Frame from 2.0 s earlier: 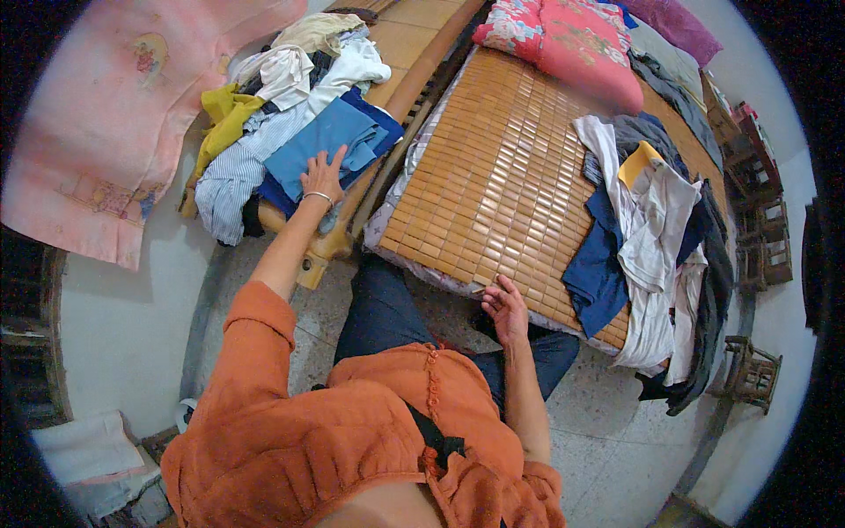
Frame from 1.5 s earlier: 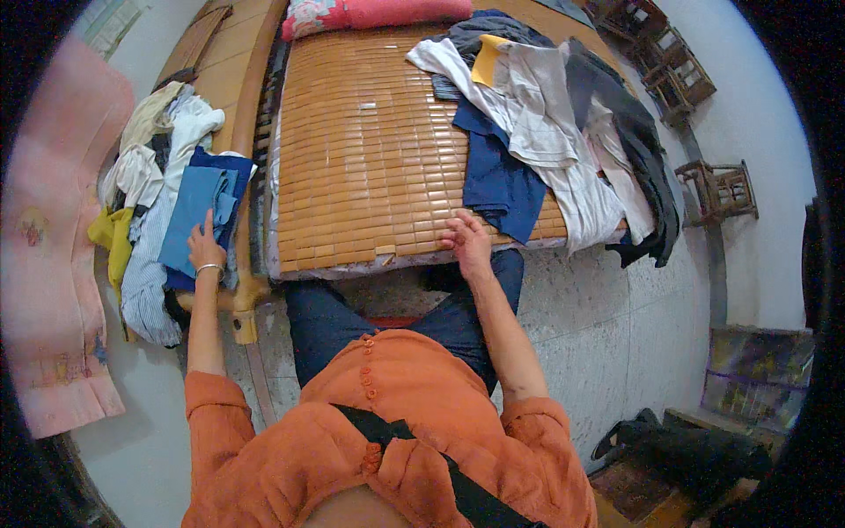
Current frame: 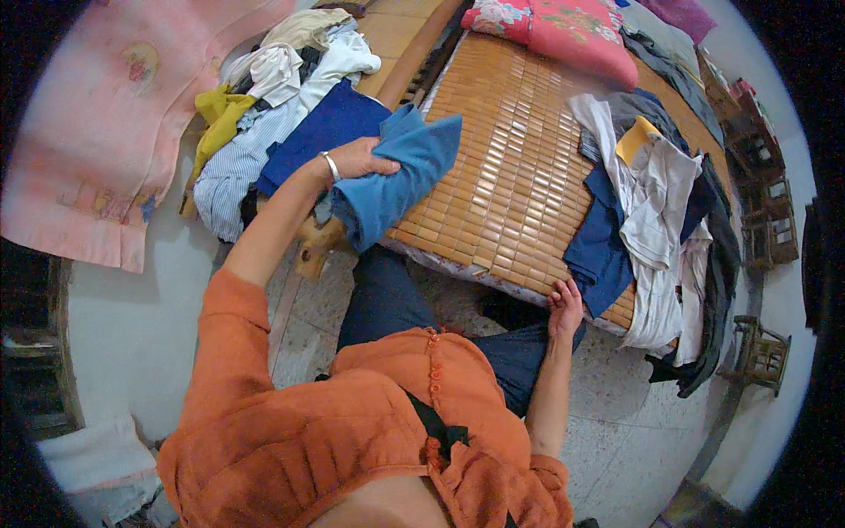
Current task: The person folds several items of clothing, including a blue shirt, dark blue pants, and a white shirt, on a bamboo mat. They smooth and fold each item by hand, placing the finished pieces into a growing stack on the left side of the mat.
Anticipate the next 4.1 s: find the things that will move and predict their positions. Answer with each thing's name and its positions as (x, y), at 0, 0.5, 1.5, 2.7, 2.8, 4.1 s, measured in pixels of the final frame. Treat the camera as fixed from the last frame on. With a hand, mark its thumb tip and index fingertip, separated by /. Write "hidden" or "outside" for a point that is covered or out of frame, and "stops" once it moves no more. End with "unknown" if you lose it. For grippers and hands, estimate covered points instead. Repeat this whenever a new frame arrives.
folded light blue garment: (396, 172) (431, 203) (243, 117) (220, 154) (220, 153) (246, 159)
left hand: (398, 168)/(401, 159) (426, 222)/(458, 211) (225, 119)/(232, 99) (232, 190)/(228, 166) (230, 189)/(228, 166) (425, 229)/(442, 208)
right hand: (566, 287)/(569, 278) (564, 284)/(567, 276) (568, 284)/(571, 275) (567, 287)/(570, 279) (566, 286)/(568, 279) (585, 255)/(580, 254)

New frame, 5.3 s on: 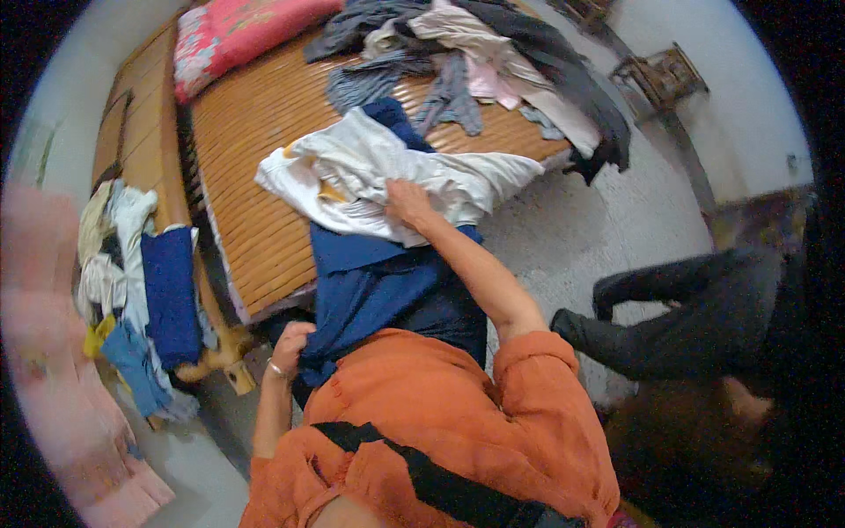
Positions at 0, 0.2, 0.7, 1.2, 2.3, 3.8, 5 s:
navy blue short-sleeved shirt: (370, 280) (370, 279) (359, 196) (342, 231) (343, 244) (278, 273) (278, 269)
white shirt with yellow trim: (383, 178) (369, 194) (434, 68) (451, 88) (417, 75) stops
left hand: (306, 337)/(315, 337) (306, 339)/(316, 336) (301, 317)/(313, 301) (303, 330)/(314, 311) (281, 353)/(287, 334) (177, 323)/(175, 307) (336, 318)/(303, 260)
right hand: (384, 207)/(386, 183) (372, 197)/(368, 194) outside (413, 155)/(424, 126) (402, 152)/(410, 151) (381, 189)/(368, 197) (295, 295)/(304, 290)

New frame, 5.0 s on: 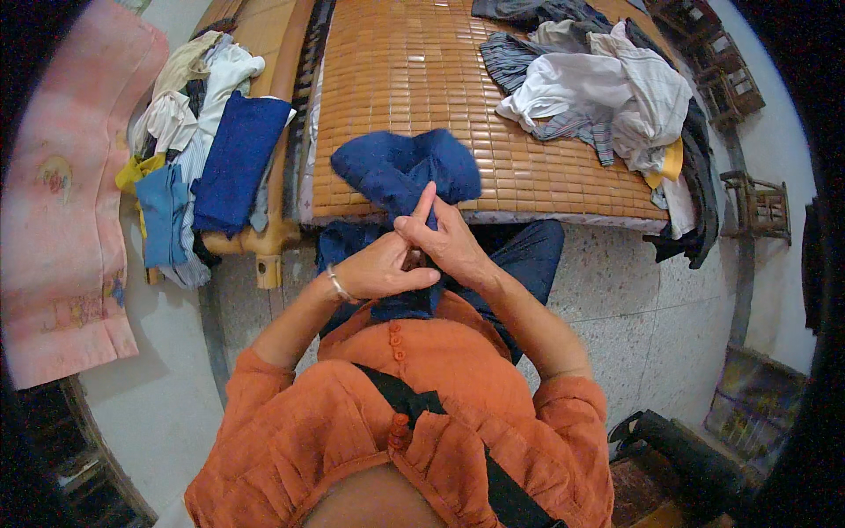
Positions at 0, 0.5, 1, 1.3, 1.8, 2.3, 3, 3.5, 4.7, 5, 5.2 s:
navy blue short-sleeved shirt: (403, 185) (366, 234) (339, 237) (314, 192) (331, 131) (464, 117) (437, 132) (435, 133) (443, 144) stops
left hand: (433, 263)/(428, 190) (391, 311)/(435, 243) (319, 205)/(337, 174) (219, 151)/(209, 98) (149, 83)/(143, 58) (300, 99)/(319, 78) (329, 167)/(304, 157) (362, 189)/(335, 152) (325, 171)/(327, 173) stops
right hand: (402, 219)/(406, 219) (391, 294)/(397, 289) (415, 257)/(407, 202) (397, 272)/(395, 211) (474, 160)/(491, 124) (546, 119)/(562, 76) (561, 183)/(573, 174) (425, 193)/(429, 175) (573, 184)/(586, 185) (568, 188)/(583, 183) (566, 189)/(579, 183)

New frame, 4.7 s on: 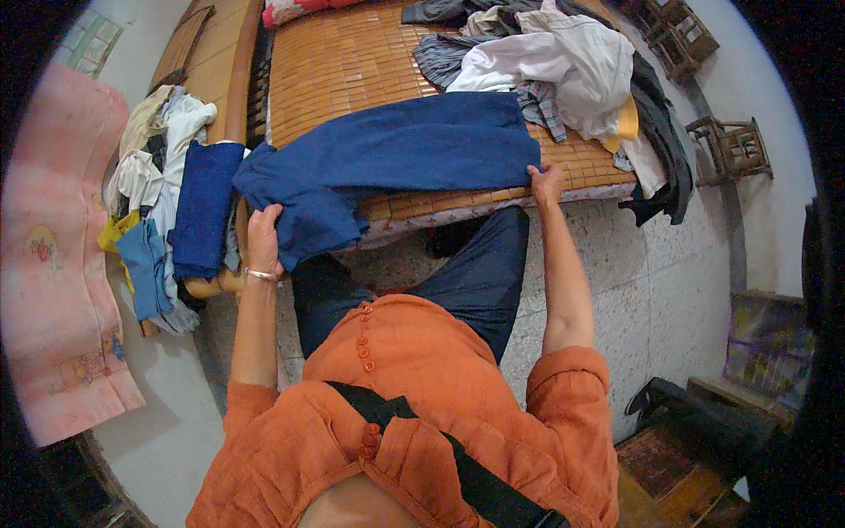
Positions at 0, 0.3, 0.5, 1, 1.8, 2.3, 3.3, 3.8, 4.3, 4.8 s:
navy blue short-sleeved shirt: (389, 156) (391, 156) (389, 157) (355, 135) (363, 167) (361, 171) (375, 176) (388, 173) (408, 184) (408, 209)
left hand: (279, 203)/(282, 204) (285, 203)/(287, 199) (285, 204)/(286, 199) (156, 193)/(168, 177) (215, 180)/(221, 174) (215, 196)/(221, 191) (219, 201)/(223, 194) (414, 233)/(417, 192) (469, 266)/(489, 257) (472, 312)/(497, 308)
right hand: (531, 169)/(545, 168) (527, 174)/(542, 165) (525, 175)/(537, 167) (641, 105)/(642, 99) (496, 140)/(501, 150) (487, 189)/(485, 192) (511, 180)/(518, 172) (502, 221)/(502, 209) (499, 253)/(498, 250) (495, 217)/(510, 204)

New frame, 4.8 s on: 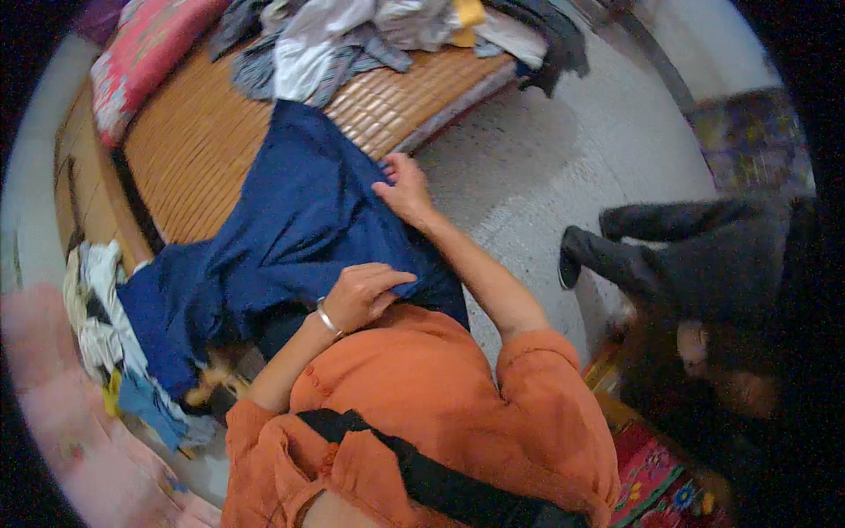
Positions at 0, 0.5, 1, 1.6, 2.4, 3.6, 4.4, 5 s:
navy blue short-sleeved shirt: (284, 238) (332, 232) (312, 245) (329, 249) (303, 268) (309, 272) (304, 269) (280, 278)
left hand: (393, 295)/(412, 278) (406, 310)/(419, 304) (419, 326)/(430, 320) (430, 339)/(441, 331) (349, 257)/(366, 240) (359, 254)/(365, 240) (357, 260)/(358, 243) (378, 267)/(378, 254)
right hand: (377, 184)/(383, 163) (405, 197)/(413, 187) (375, 169)/(378, 160) (387, 152)/(399, 134) (375, 237)/(378, 226) (376, 239)/(380, 240) (378, 256)/(374, 251) (380, 279)/(378, 242)

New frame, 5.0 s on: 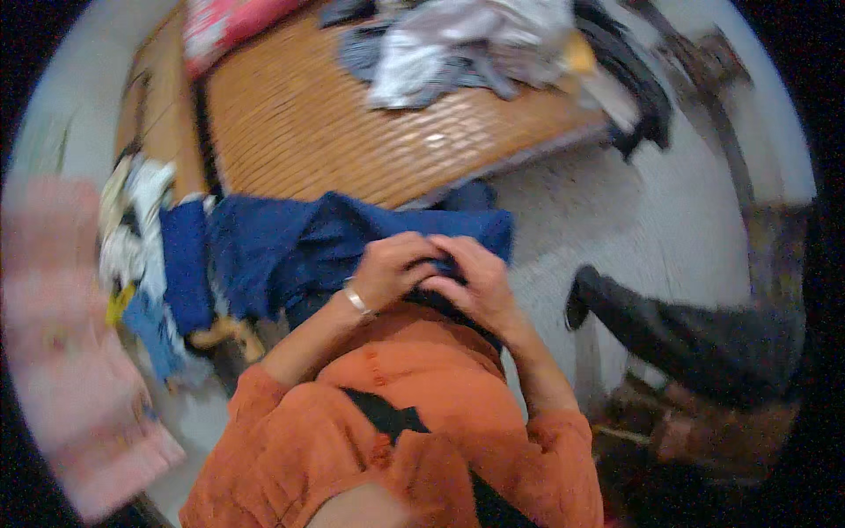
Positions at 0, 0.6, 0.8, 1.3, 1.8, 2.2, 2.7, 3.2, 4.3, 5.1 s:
navy blue short-sleeved shirt: (337, 248) (324, 251) (325, 250) (314, 240) (333, 221) (383, 200) (413, 193) (390, 264) (359, 165) (364, 167)
left hand: (431, 265)/(436, 254) (310, 251)/(296, 230) (276, 249)/(276, 234) (291, 298)/(292, 282) (336, 267)/(310, 263) (253, 252)/(249, 240) (175, 256)/(177, 237) (245, 319)/(242, 302) (331, 251)/(330, 219) (352, 255)/(352, 220)
right hand: (432, 276)/(441, 242) (495, 224)/(494, 216) (501, 194)/(498, 186) (511, 172)/(508, 167) (484, 193)/(487, 183) (537, 172)/(551, 158) (696, 172)/(705, 159) (697, 117)/(695, 107) (505, 147)/(512, 146) (505, 140)/(520, 145)

